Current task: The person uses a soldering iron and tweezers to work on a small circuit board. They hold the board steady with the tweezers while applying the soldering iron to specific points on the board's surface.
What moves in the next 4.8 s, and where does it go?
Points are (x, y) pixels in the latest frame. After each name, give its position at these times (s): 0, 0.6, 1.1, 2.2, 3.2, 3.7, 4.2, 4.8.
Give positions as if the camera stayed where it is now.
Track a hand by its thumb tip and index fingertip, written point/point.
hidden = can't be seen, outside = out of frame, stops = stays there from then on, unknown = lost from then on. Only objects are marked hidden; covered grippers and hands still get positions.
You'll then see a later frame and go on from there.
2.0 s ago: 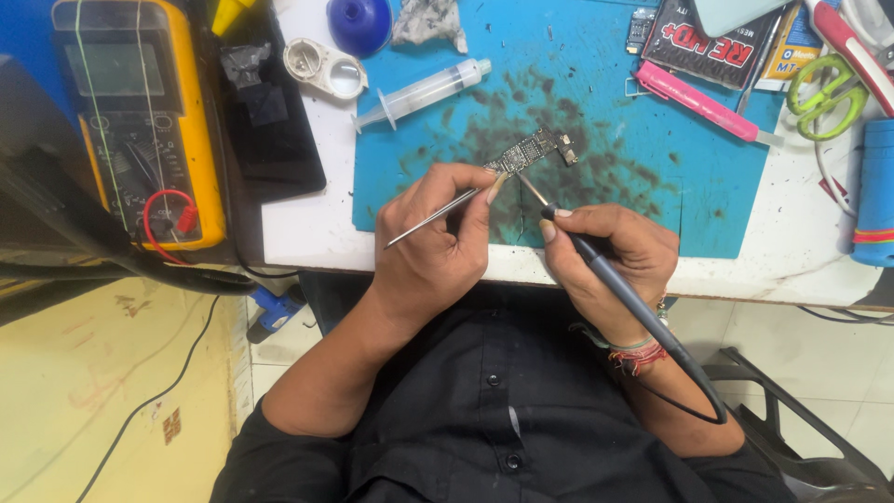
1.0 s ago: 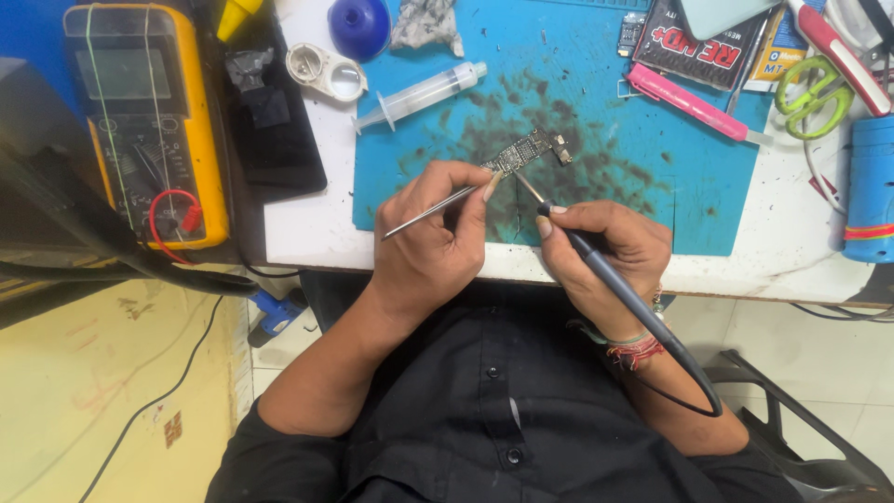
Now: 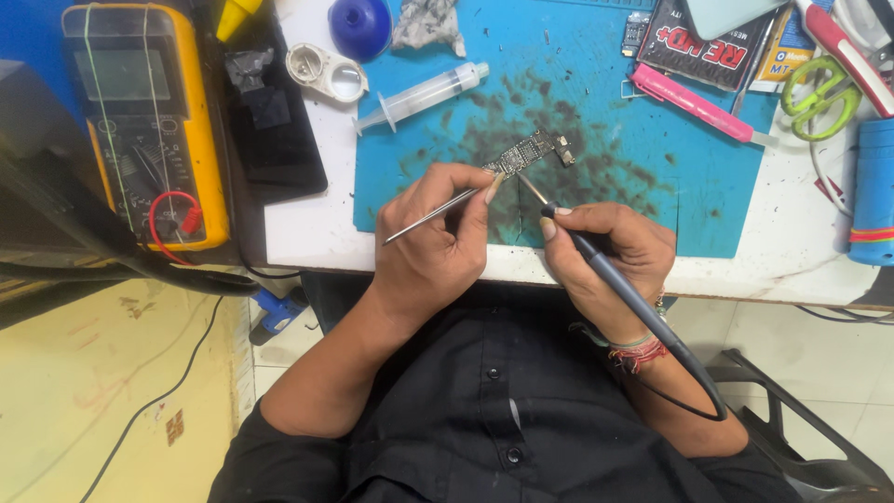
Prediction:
right hand: (552, 220)/(563, 215) (551, 221)/(560, 214) (550, 222)/(562, 215) (549, 221)/(561, 214) (550, 220)/(562, 213) (551, 221)/(561, 214) (549, 221)/(561, 214) (568, 215)/(585, 201)

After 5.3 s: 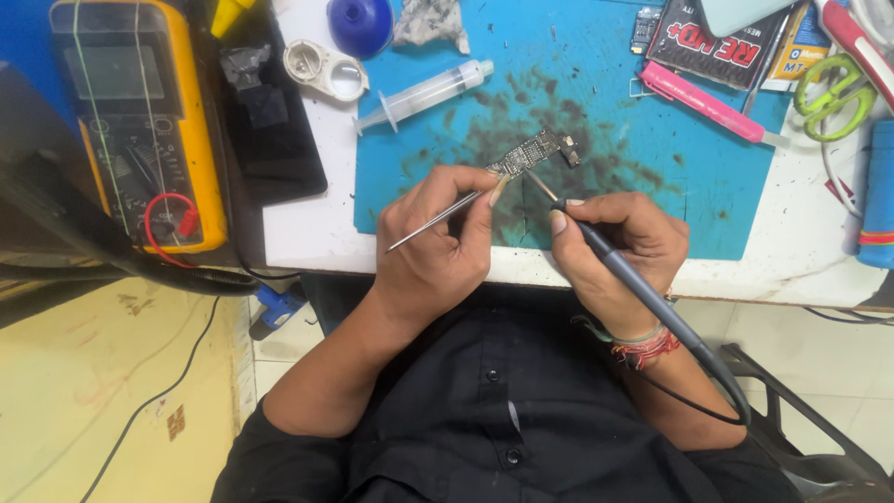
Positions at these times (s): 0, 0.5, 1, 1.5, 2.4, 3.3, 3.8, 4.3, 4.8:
grey soldering iron: (630, 277) (631, 275) (631, 275) (631, 276) (624, 275) (618, 263) (645, 272) stops
right hand: (560, 215)/(577, 211) (561, 209)/(578, 208) (561, 208)/(576, 207) (562, 207)/(578, 205) (557, 209)/(572, 204) (569, 206)/(586, 192) (577, 201)/(589, 198) stops

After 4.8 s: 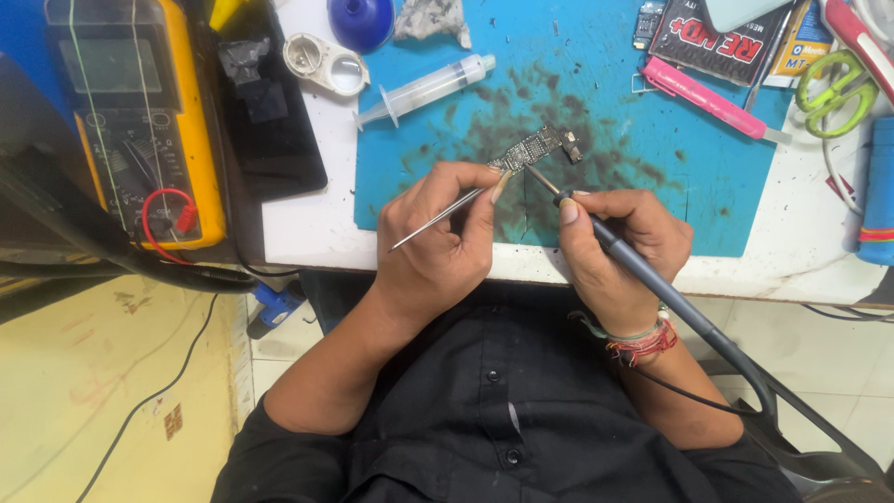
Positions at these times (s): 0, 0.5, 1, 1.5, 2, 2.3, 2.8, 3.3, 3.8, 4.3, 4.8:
small circuit board: (521, 154) (521, 154) (521, 154) (520, 154) (520, 154) (519, 155) (522, 156) (523, 157) (524, 171) (523, 178) (518, 177)
grey soldering iron: (643, 271) (643, 272) (642, 272) (641, 271) (641, 272) (641, 272) (642, 274) (653, 243) (655, 265) (677, 273) (676, 268)
left hand: (493, 188)/(487, 177) (493, 188)/(486, 179) (493, 187)/(486, 178) (491, 188)/(485, 176) (493, 188)/(486, 179) (493, 188)/(486, 179) (495, 188)/(488, 179) (494, 193)/(489, 181) (498, 196)/(490, 186) (493, 208)/(484, 198) (492, 202)/(480, 194)
right hand: (571, 199)/(584, 199) (570, 199)/(583, 199) (568, 199)/(584, 200) (570, 199)/(584, 199) (567, 201)/(581, 198) (569, 200)/(582, 200) (568, 204)/(581, 201) (595, 184)/(617, 172) (612, 222)/(611, 201) (623, 203)/(615, 217) (610, 197)/(610, 219)

